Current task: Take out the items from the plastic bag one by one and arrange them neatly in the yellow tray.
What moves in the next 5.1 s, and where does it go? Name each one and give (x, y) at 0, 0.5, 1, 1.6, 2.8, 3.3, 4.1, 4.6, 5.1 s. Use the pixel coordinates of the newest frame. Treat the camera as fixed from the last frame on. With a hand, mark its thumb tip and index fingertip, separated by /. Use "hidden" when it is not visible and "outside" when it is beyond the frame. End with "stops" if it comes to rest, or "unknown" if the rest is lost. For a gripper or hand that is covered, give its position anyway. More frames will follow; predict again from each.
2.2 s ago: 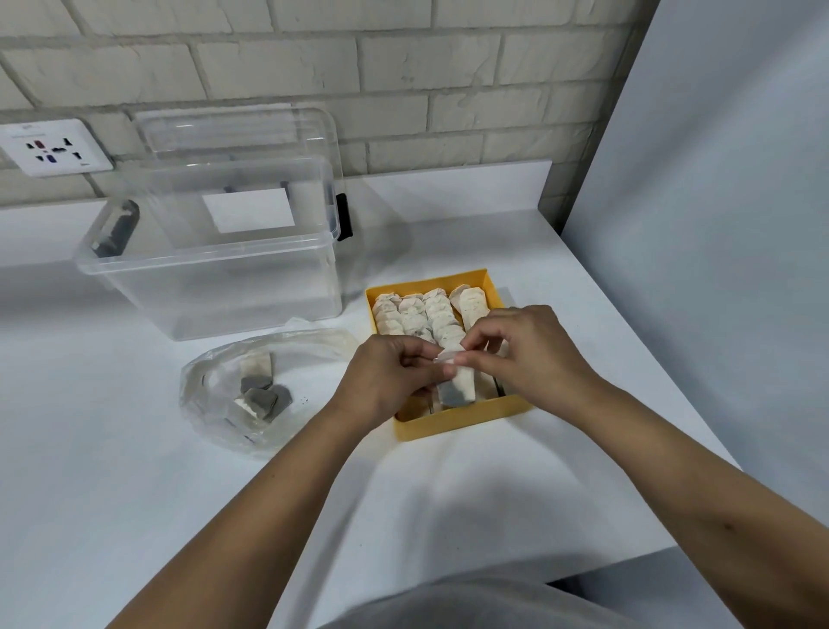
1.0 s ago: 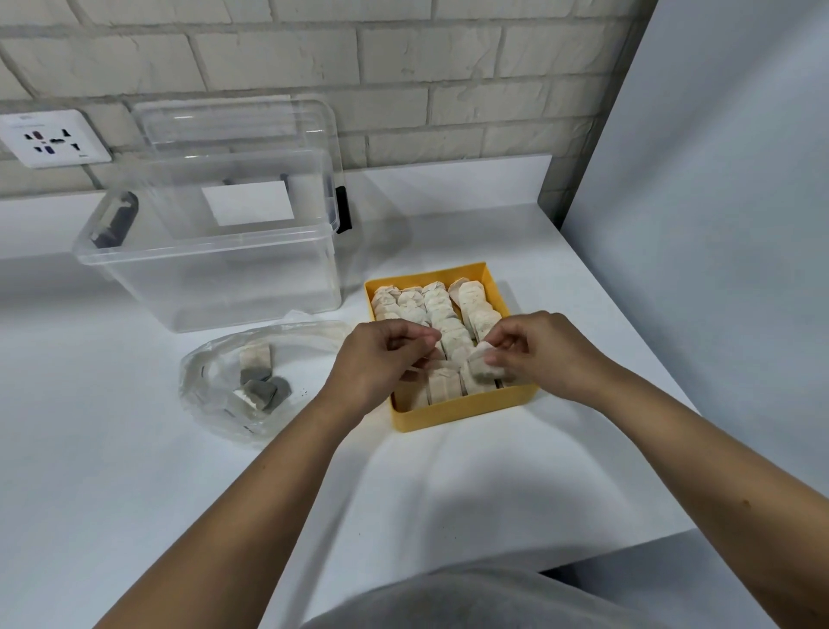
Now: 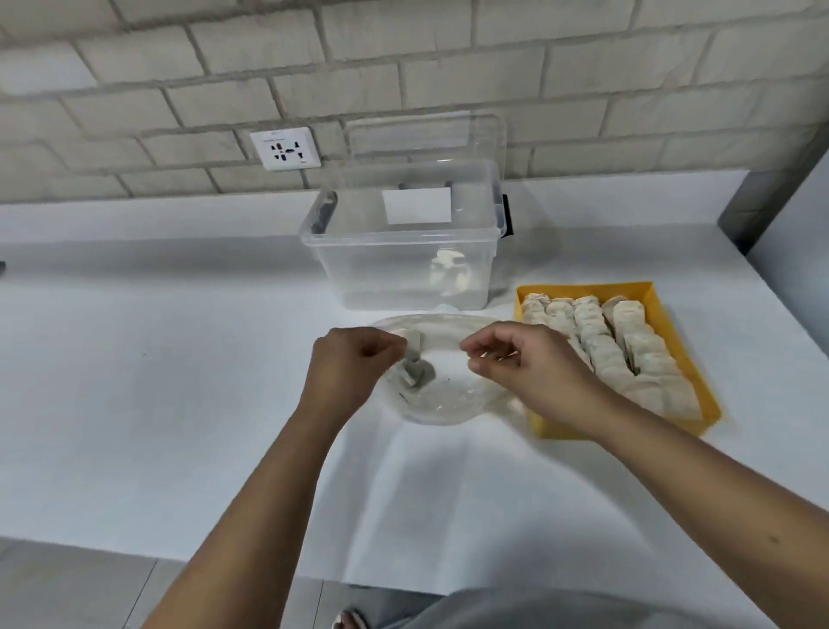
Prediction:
white tea bag: (417, 374) (417, 374) hidden hidden (414, 374) (470, 381) (608, 349) (554, 396) (557, 393)
white tea bag: (411, 346) (405, 350) (369, 370) (386, 381) (372, 377) (454, 357) (558, 346) (510, 350) (533, 353)
left hand: (397, 347)/(406, 347) (407, 369)/(412, 366) (363, 385)/(382, 369) (381, 341)/(404, 371) (355, 374)/(372, 378) (453, 359)/(463, 378) (542, 340)/(537, 353) (501, 341)/(489, 363) (520, 342)/(530, 352)
right hand: (470, 365)/(461, 350) (442, 363)/(435, 351) (416, 382)/(415, 387) (395, 379)/(401, 382) (427, 351)/(425, 354) (474, 376)/(468, 374) (609, 341)/(628, 334) (538, 392)/(560, 385) (536, 336)/(534, 332)

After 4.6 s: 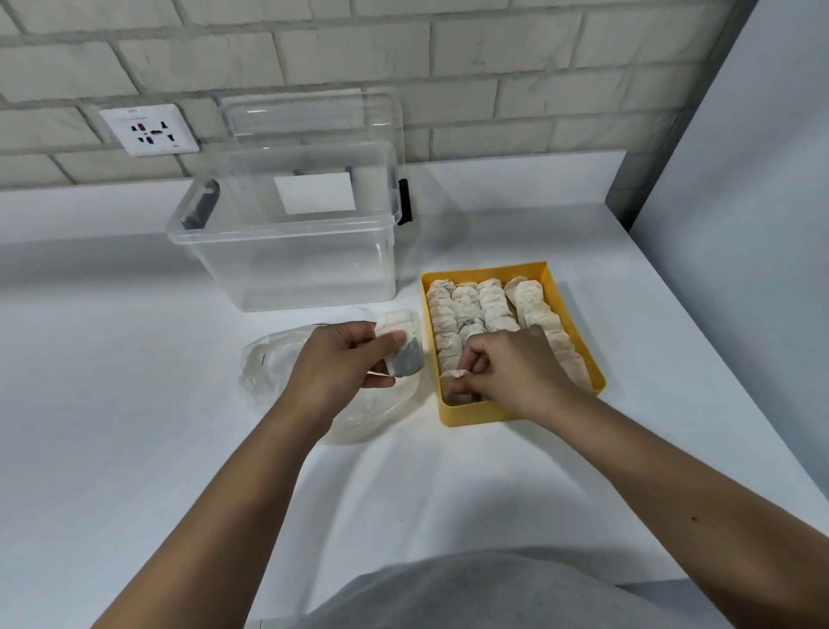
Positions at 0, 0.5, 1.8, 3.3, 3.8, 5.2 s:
yellow tray: (505, 342) (505, 342) (505, 342) (503, 343) (503, 319) (504, 245)
white tea bag: (456, 385) (471, 256) stops
white tea bag: (402, 345) (421, 347) (433, 344) (495, 254) stops
left hand: (399, 335)/(390, 358) (417, 335)/(428, 343) (434, 333)/(434, 343) (468, 410)/(443, 331) (475, 370)/(460, 314) (482, 271)/(455, 233)
right hand: (441, 383)/(461, 373) (427, 328)/(427, 323) (447, 351)/(446, 312) (538, 409)/(579, 321) (537, 358)/(576, 296) (533, 256)/(563, 222)

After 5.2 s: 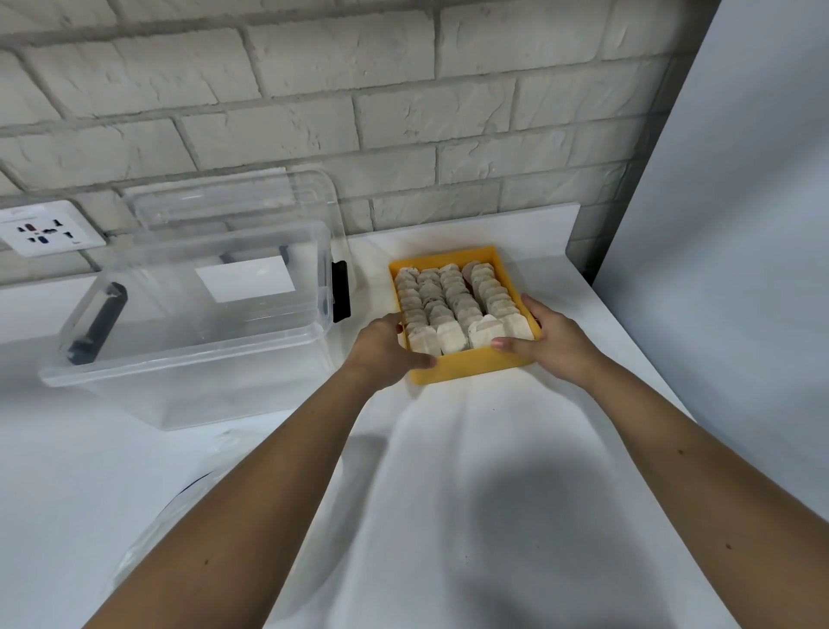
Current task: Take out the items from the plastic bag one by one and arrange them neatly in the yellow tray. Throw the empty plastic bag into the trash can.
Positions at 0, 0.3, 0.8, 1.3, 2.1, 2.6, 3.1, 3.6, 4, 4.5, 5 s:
clear plastic bag: (201, 506) (201, 506) (201, 506) (259, 543) (442, 516) outside outside outside outside outside outside
left hand: (437, 362)/(405, 314) (436, 361)/(403, 314) (327, 440)/(315, 379) outside/(193, 479) (379, 502)/(397, 450) outside outside outside outside outside outside
right hand: (491, 341)/(522, 293) (491, 343)/(521, 293) (424, 402)/(438, 341) (314, 547)/(310, 433) (503, 489)/(515, 435) outside outside outside outside outside outside

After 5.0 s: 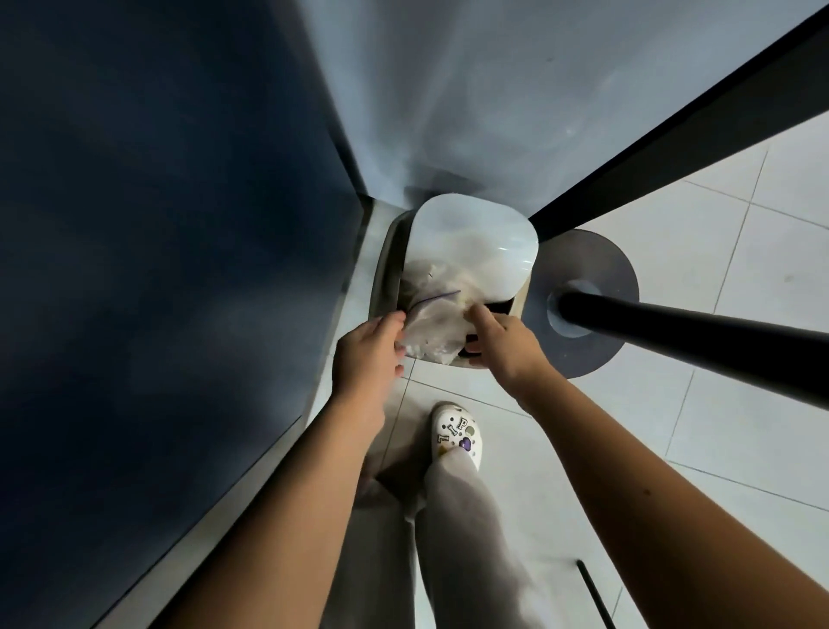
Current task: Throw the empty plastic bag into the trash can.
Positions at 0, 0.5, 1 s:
white trash can swing lid: (469, 253) (468, 253) (454, 276)
left hand: (400, 324)/(411, 317) (405, 325)/(415, 315) (403, 280)/(376, 278)
right hand: (465, 307)/(462, 342) (456, 323)/(444, 327) (457, 291)/(481, 246)

